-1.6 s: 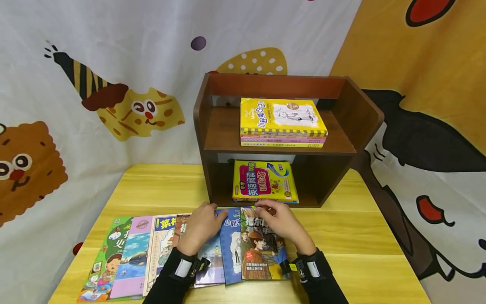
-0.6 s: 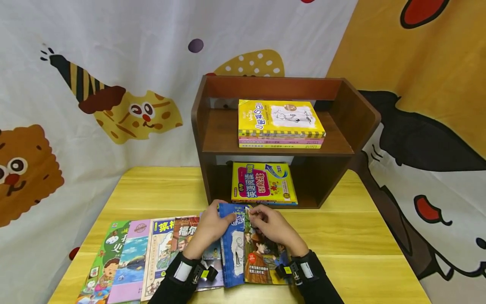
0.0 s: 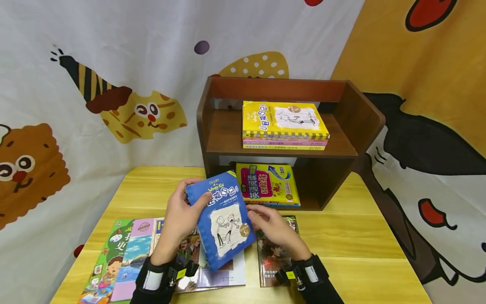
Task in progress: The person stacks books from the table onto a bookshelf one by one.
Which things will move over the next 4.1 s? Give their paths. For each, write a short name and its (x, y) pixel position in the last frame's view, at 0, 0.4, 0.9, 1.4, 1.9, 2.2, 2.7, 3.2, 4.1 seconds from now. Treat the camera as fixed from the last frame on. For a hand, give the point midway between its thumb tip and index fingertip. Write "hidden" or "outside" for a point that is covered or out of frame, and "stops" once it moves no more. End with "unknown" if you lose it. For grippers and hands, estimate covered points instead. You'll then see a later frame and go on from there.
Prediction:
blue Diary of a Wimpy Kid book: (221, 220) (239, 216) (250, 225) (250, 209) (253, 190) (259, 192) (265, 186) (265, 188) (262, 183)
left hand: (208, 188) (219, 191) (229, 195) (225, 189) (222, 185) (231, 191) (248, 191) (245, 196) (243, 200)
right hand: (251, 211) (263, 205) (271, 206) (283, 192) (287, 187) (293, 187) (294, 184) (291, 196) (288, 196)

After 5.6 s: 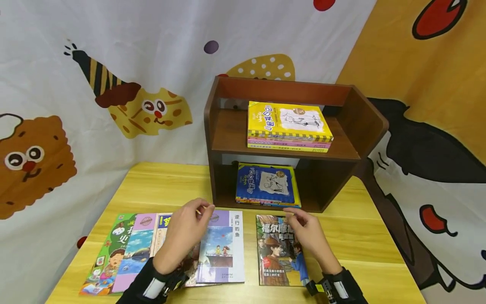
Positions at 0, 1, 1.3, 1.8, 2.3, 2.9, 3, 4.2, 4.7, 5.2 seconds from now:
lavender and white book: (221, 246) (223, 246) (226, 245) (240, 223) (254, 216) (260, 229) (262, 230) (262, 200) (282, 156) (292, 134)
left hand: (214, 209) (216, 239) (221, 238) (235, 216) (243, 213) (238, 198) (242, 201) (232, 192) (247, 150) (256, 137)
right hand: (289, 214) (267, 234) (265, 236) (266, 223) (270, 219) (278, 220) (278, 220) (308, 203) (333, 159) (337, 139)

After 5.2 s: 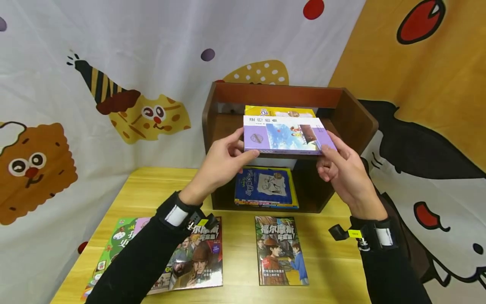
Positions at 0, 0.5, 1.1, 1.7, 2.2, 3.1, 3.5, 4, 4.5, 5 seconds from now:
lavender and white book: (287, 135) (285, 125) (284, 120) stops
green children's book: (112, 251) (112, 251) (112, 251) (112, 251) (112, 251) (114, 257) (120, 253) (122, 222) (162, 200) (225, 202)
left hand: (252, 138) (254, 136) (254, 135) (249, 141) (231, 183) (118, 240) (120, 242) (109, 209) (150, 193) (213, 191)
right hand: (330, 139) (322, 136) (319, 133) (337, 138) (294, 196) (279, 227) (277, 228) (277, 228) (272, 224) (249, 209)

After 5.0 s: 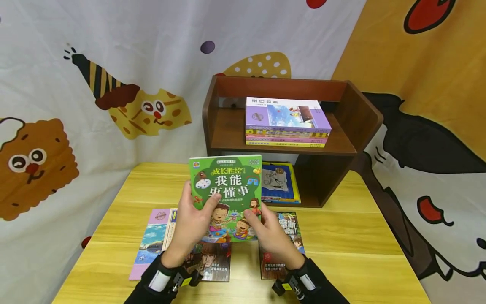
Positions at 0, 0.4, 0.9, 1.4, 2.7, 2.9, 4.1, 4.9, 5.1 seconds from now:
green children's book: (226, 198) (240, 202) (249, 221) (246, 213) (267, 192) (268, 192) (266, 178) (273, 178) (273, 178)
left hand: (214, 187) (224, 189) (228, 188) (226, 191) (243, 189) (247, 197) (244, 200) (235, 207) (223, 210)
right hand: (250, 205) (265, 203) (274, 204) (289, 194) (302, 194) (301, 200) (293, 190) (294, 208) (290, 214)

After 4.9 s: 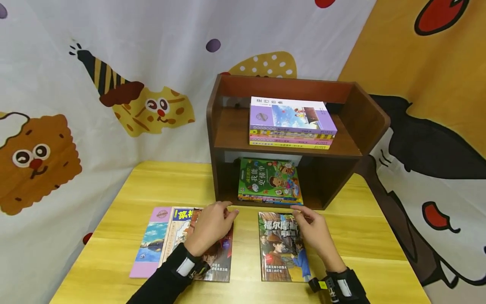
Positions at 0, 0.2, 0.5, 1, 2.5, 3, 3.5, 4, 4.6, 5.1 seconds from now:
red Sherlock Holmes book: (215, 253) (215, 253) (215, 253) (213, 245) (265, 212) (271, 224) (265, 219) (262, 203) (274, 198) (293, 146)
left hand: (237, 208) (225, 210) (207, 218) (204, 232) (238, 185) (248, 187) (246, 188) (237, 180) (241, 182) (253, 131)
right hand: (296, 210) (293, 216) (289, 219) (290, 220) (276, 200) (276, 203) (280, 202) (304, 192) (314, 193) (341, 137)

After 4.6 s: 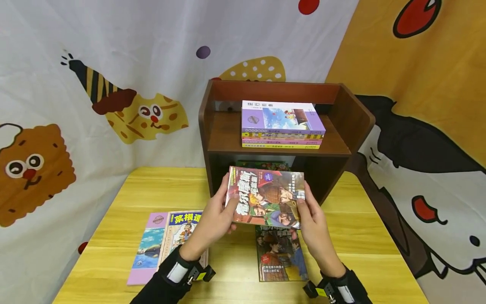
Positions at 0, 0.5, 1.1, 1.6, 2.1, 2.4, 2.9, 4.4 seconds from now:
red Sherlock Holmes book: (266, 198) (281, 147) (284, 130) (284, 126) (282, 115) stops
left hand: (235, 184) (244, 133) (249, 123) (254, 132) (253, 124) (252, 123) (247, 131) (175, 227)
right hand: (306, 191) (328, 136) (327, 127) (326, 134) (320, 124) (319, 123) (333, 126) (284, 220)

